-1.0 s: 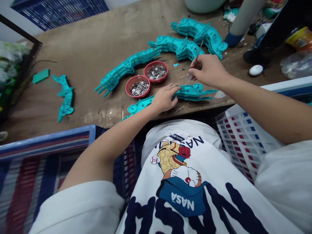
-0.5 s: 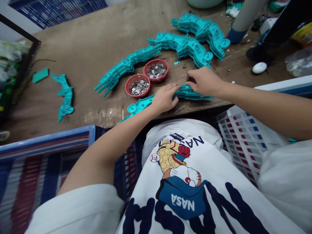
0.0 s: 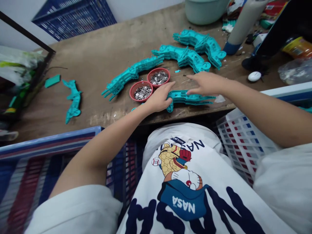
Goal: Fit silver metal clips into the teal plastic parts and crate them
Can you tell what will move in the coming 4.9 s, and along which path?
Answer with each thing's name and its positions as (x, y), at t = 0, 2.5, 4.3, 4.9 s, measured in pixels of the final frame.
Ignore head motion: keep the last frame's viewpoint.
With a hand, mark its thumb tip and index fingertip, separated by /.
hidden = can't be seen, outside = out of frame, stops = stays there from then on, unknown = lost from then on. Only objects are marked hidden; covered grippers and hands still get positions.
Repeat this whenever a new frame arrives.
curved teal plastic part: (170, 100) (99, 96) stops
left hand: (169, 101)/(175, 84) (93, 99)/(98, 98) (147, 93)/(142, 95) (151, 84)/(148, 84)
right hand: (188, 92)/(188, 80) (160, 77)/(158, 79) (186, 98)/(186, 101) (186, 93)/(182, 95)

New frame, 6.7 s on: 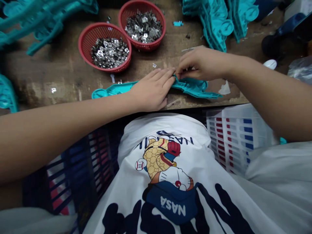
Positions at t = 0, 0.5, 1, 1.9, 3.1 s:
thin metal hand tool: hidden (222, 76) (182, 76) (185, 79) (206, 54)
left hand: (168, 100)/(179, 77) (167, 101)/(181, 77) (164, 99)/(177, 64) (167, 99)/(182, 76) (169, 101)/(178, 78)
right hand: (175, 83)/(177, 84) (227, 74)/(230, 71) (192, 81)/(189, 83) (194, 82)/(193, 84) (206, 67)/(208, 65)

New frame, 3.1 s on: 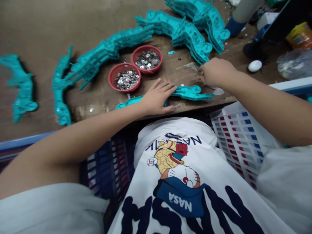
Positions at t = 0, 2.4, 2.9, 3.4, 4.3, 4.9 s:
curved teal plastic part: (166, 95) hidden hidden (44, 84) (57, 81) (57, 81)
thin metal hand tool: (198, 68) hidden hidden hidden (207, 85) hidden
right hand: (200, 77)/(202, 75) (155, 64)/(155, 62) (154, 64)/(154, 64) (157, 62)/(158, 60) (179, 70)/(175, 72) (181, 88)/(180, 88)

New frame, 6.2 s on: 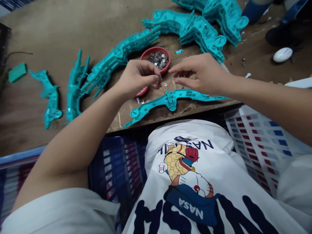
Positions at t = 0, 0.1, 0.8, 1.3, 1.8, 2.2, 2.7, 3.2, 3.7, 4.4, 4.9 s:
small silver metal clip: hidden hidden hidden hidden (168, 68) (165, 65) (179, 69) (183, 91) (183, 91) (184, 90) hidden
left hand: (163, 81)/(158, 78) (158, 81)/(156, 77) (135, 85)/(137, 83) (134, 84)/(135, 81) (171, 63)/(162, 70) (170, 60)/(163, 68) (184, 88)/(181, 71) (177, 109)/(186, 99) stops
right hand: (173, 82)/(166, 77) (172, 83)/(163, 77) (182, 96)/(176, 100) (183, 96)/(176, 99) (165, 71)/(158, 70) (163, 65)/(160, 69) (174, 73)/(175, 76) (183, 93)/(184, 96) stops

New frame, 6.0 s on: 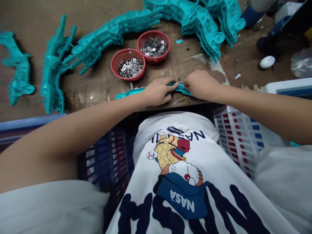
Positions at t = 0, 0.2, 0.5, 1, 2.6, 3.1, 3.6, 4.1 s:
curved teal plastic part: (165, 90) (165, 90) (165, 90) (165, 90) outside outside (28, 47) (71, 69)
thin metal hand tool: (182, 84) (184, 83) (188, 63) (196, 65) hidden hidden hidden hidden
left hand: (168, 96)/(178, 87) (168, 96)/(179, 82) (168, 97)/(179, 85) (168, 96)/(178, 86) (34, 15)/(36, 13) outside (26, 73)/(29, 59) (78, 84)/(63, 78)
right hand: (187, 87)/(186, 89) (191, 83)/(189, 84) (185, 71)/(180, 68) (196, 72)/(191, 74) (25, 26)/outside outside (33, 43)/(49, 44) (84, 62)/(78, 65)

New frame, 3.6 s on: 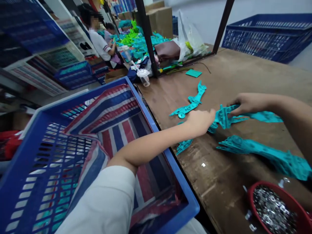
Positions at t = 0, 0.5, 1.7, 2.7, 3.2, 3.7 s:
curved teal plastic part: (222, 124) (222, 124) (213, 123) hidden hidden hidden
curved teal plastic part: (220, 120) (220, 120) (212, 121) hidden hidden hidden
curved teal plastic part: (223, 116) (212, 121) (209, 117) outside hidden hidden
left hand: (202, 121)/(210, 113) (207, 138)/(202, 121) (197, 129)/(196, 122) outside unknown
right hand: (227, 115)/(229, 116) (222, 121)/(214, 115) (220, 118)/(216, 112) unknown

